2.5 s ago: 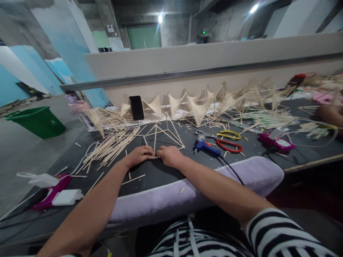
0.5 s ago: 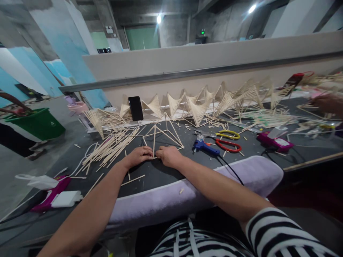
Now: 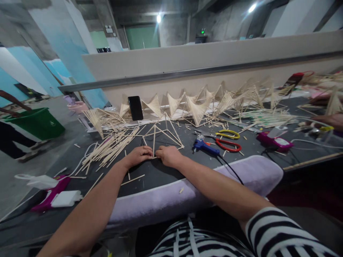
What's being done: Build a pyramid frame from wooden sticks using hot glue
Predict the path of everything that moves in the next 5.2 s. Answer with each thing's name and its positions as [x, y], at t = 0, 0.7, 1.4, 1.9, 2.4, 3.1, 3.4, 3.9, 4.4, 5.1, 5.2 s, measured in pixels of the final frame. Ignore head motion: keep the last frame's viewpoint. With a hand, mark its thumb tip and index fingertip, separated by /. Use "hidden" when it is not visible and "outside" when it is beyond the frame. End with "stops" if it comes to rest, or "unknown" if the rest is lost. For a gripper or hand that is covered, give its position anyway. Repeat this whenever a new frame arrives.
left hand: [152, 158]/[153, 158] [152, 158]/[153, 158] [147, 152]/[149, 153] [146, 139]/[145, 133] [149, 136]/[148, 136] [151, 151]/[149, 141] [145, 152]/[148, 146] [145, 157]/[146, 156] stops
right hand: [160, 157]/[158, 157] [160, 156]/[159, 157] [159, 157]/[159, 158] [177, 138]/[176, 130] [177, 140]/[175, 137] [179, 137]/[177, 124] [185, 126]/[184, 119] [179, 156]/[176, 155] [176, 160]/[175, 160] stops

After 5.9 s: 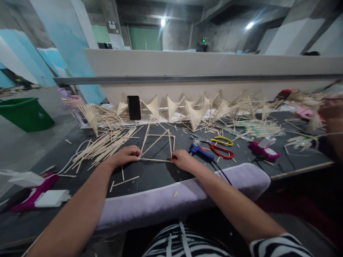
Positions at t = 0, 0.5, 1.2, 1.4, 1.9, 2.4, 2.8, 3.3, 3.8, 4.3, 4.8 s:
left hand: [139, 159]/[138, 159] [143, 152]/[145, 146] [142, 147]/[140, 137] [142, 145]/[140, 138] [153, 165]/[156, 164] [139, 149]/[139, 149] [138, 148]/[137, 144] [137, 143]/[137, 139] [140, 147]/[141, 147] [136, 151]/[138, 150] [135, 149]/[135, 147]
right hand: [172, 161]/[171, 161] [170, 160]/[170, 159] [153, 169]/[151, 164] [169, 154]/[166, 155] [177, 148]/[175, 148] [166, 158]/[166, 161] [174, 153]/[172, 153] [177, 134]/[177, 136] [164, 148]/[164, 153] [167, 146]/[166, 152] [186, 134]/[179, 140]

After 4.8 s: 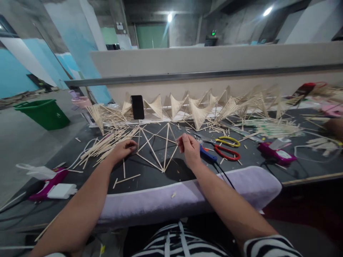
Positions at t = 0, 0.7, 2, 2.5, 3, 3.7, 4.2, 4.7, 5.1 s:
left hand: [136, 149]/[136, 147] [161, 174]/[160, 175] [162, 174]/[163, 176] [163, 184]/[164, 186] [144, 230]/[153, 228] [159, 168]/[160, 168] [159, 168]/[159, 169] [158, 168]/[160, 167] [174, 214]/[183, 200]
right hand: [185, 135]/[179, 141] [174, 148]/[171, 152] [166, 171]/[166, 168] [166, 170]/[166, 167] [169, 167]/[166, 167] [169, 169]/[166, 167] [169, 168]/[166, 168] [169, 169]/[166, 167] [172, 166]/[168, 163]

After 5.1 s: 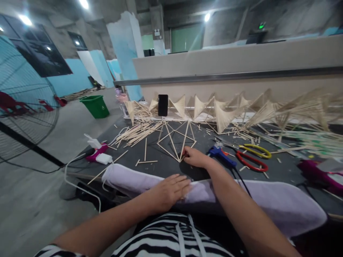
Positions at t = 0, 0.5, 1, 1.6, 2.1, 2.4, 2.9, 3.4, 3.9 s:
long lavender cushion: [193, 193] [193, 195] [189, 193] [181, 188] [182, 188] [182, 181] [186, 180] [190, 180] [192, 181]
left hand: [181, 197]/[192, 188] [182, 200]/[188, 200] [148, 194]/[147, 196] [156, 178]/[157, 176] [157, 173]/[154, 173] [158, 161]/[157, 162] [159, 160]/[159, 160] [154, 163]/[153, 165] [148, 163]/[154, 159]
right hand: [186, 159]/[182, 156] [185, 159]/[182, 156] [184, 158]/[183, 156] [213, 156]/[208, 155] [252, 179]/[254, 178] [248, 166]/[250, 169] [243, 151]/[241, 150] [161, 172]/[157, 171] [160, 174]/[158, 174]

